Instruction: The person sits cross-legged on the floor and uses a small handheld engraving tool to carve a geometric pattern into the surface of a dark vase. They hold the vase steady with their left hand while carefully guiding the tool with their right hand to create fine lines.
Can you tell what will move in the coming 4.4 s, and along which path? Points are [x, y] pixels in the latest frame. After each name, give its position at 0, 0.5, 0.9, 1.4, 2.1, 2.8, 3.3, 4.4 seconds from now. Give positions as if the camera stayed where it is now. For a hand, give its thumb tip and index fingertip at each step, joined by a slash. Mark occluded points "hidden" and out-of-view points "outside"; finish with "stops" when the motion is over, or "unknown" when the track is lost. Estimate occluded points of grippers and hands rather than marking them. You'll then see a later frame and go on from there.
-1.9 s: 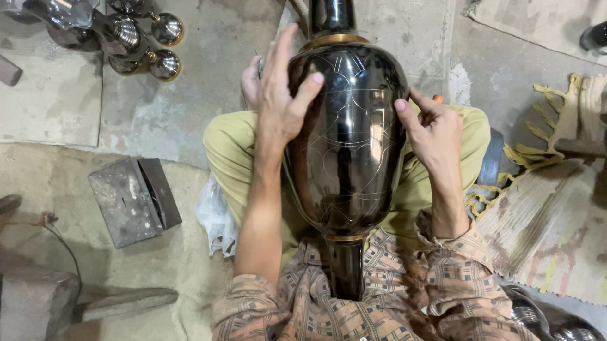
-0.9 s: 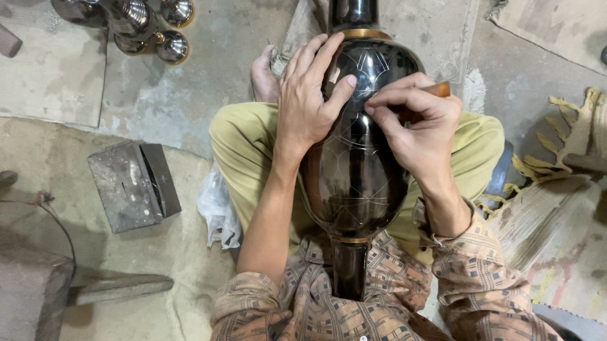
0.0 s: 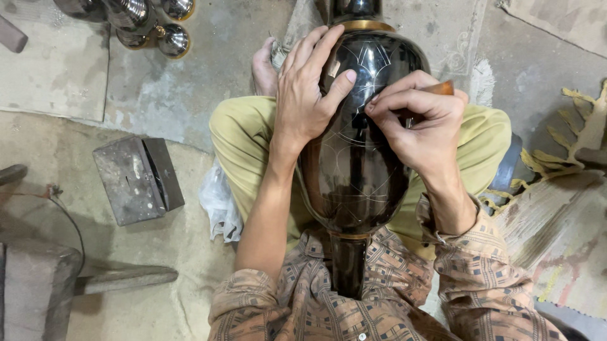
engraving tool with orange wooden handle: [418, 96] [422, 108] [429, 122] [431, 130] [447, 119] [447, 120] [443, 126] [431, 151]
right hand: [377, 108]/[373, 106] [384, 121]/[381, 122] [387, 132]/[388, 135] [390, 137]/[393, 141] [404, 108]/[412, 110] [402, 108]/[408, 112] [397, 116]/[405, 120] [387, 139]/[392, 146]

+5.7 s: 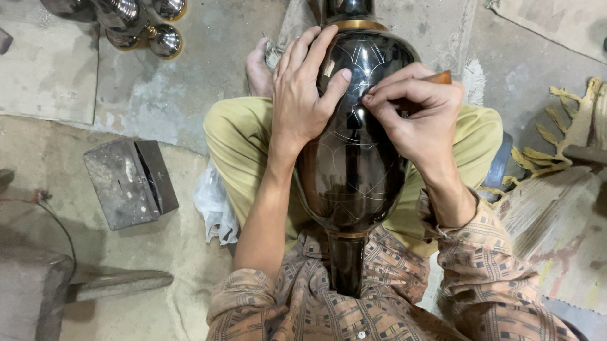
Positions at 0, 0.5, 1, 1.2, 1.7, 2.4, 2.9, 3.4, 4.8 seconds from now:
engraving tool with orange wooden handle: [415, 86] [418, 92] [421, 99] [422, 101] [428, 113] [438, 113] [439, 114] [438, 117] [431, 133]
right hand: [373, 98]/[372, 96] [375, 105]/[374, 105] [378, 112]/[379, 113] [381, 114]/[380, 114] [388, 123]/[387, 126] [395, 104]/[401, 107] [395, 105]/[402, 109] [393, 106]/[400, 111] [386, 123]/[393, 127]

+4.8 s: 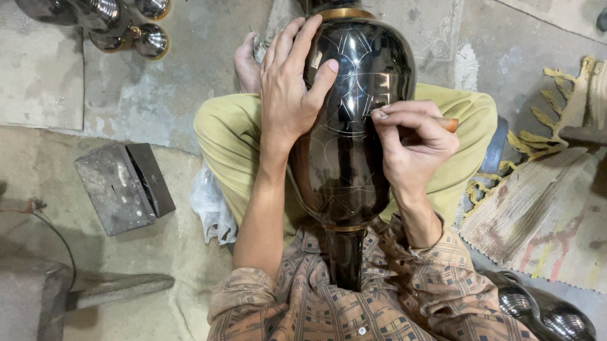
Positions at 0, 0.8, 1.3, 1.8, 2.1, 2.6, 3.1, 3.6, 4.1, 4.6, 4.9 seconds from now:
large dark engraved vase with gold bands: [347, 123] [346, 122] [349, 122] [342, 125] stops
engraving tool with orange wooden handle: [423, 121] [420, 127] [469, 88] [419, 120] [427, 111] [442, 116] [402, 84] [404, 88] [406, 91] [408, 99] [410, 105]
left hand: [333, 64]/[313, 16] [332, 65]/[311, 18] [331, 60]/[313, 11] [281, 61]/[276, 40] [265, 87]/[281, 50] [325, 51]/[317, 12] [322, 53]/[316, 14] [319, 57]/[314, 17] stops
right hand: [375, 113]/[383, 117] [372, 121]/[379, 127] [458, 90]/[455, 73] [419, 81]/[398, 103] [402, 100]/[419, 84] [408, 113]/[415, 86] [352, 98]/[358, 83] [357, 96]/[360, 96] [356, 101]/[363, 105] [359, 109]/[366, 115] [365, 116]/[371, 122]

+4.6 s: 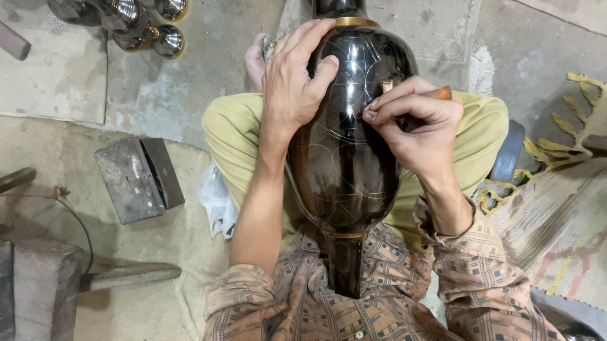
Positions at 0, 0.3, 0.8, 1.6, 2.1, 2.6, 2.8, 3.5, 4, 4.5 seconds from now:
engraving tool with orange wooden handle: [416, 101] [418, 107] [424, 119] [438, 112] [438, 113] [437, 115] [437, 116] [432, 126] [425, 139] [421, 148]
right hand: [367, 110]/[374, 116] [373, 117]/[378, 123] [378, 128]/[387, 136] [395, 101]/[404, 106] [395, 100]/[402, 106] [394, 102]/[401, 110] [392, 105]/[399, 112] [388, 115]/[395, 122] [381, 127]/[388, 135] [377, 137]/[383, 146]

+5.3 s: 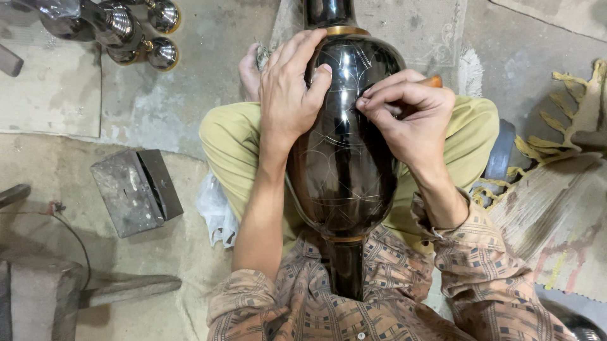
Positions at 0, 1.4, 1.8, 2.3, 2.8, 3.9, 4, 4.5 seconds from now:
engraving tool with orange wooden handle: [408, 91] [410, 101] [406, 97] [410, 99] [412, 105] [419, 120] [419, 121] [430, 116]
right hand: [362, 100]/[367, 103] [363, 110]/[370, 115] [361, 104]/[365, 107] [364, 110]/[368, 113] [366, 113]/[373, 120] [378, 131]/[383, 137] [378, 128]/[384, 134] [387, 109]/[394, 114]

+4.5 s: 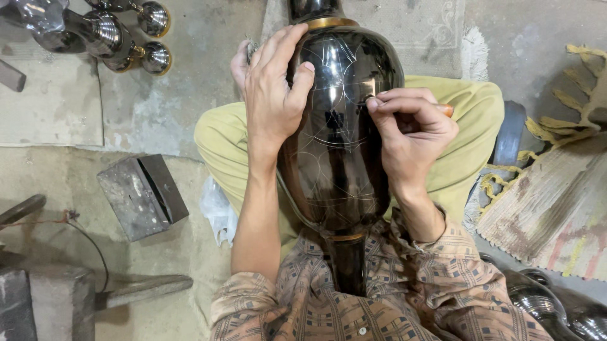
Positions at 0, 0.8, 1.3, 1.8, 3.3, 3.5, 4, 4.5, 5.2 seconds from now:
engraving tool with orange wooden handle: [418, 107] [418, 109] [416, 114] [412, 122] [410, 131] [409, 130] [442, 110] [424, 117] [423, 127]
left hand: [308, 65]/[302, 27] [309, 64]/[302, 25] [307, 65]/[302, 27] [307, 67]/[302, 29] [308, 64]/[301, 26] [307, 63]/[301, 26] [325, 60]/[299, 20] [262, 94]/[271, 49] [303, 65]/[300, 28]
right hand: [372, 102]/[380, 108] [372, 103]/[381, 111] [368, 109]/[377, 116] [364, 117]/[373, 124] [362, 126]/[371, 133] [361, 128]/[368, 136] [431, 78]/[422, 79] [407, 99]/[408, 112] [386, 124]/[403, 87]

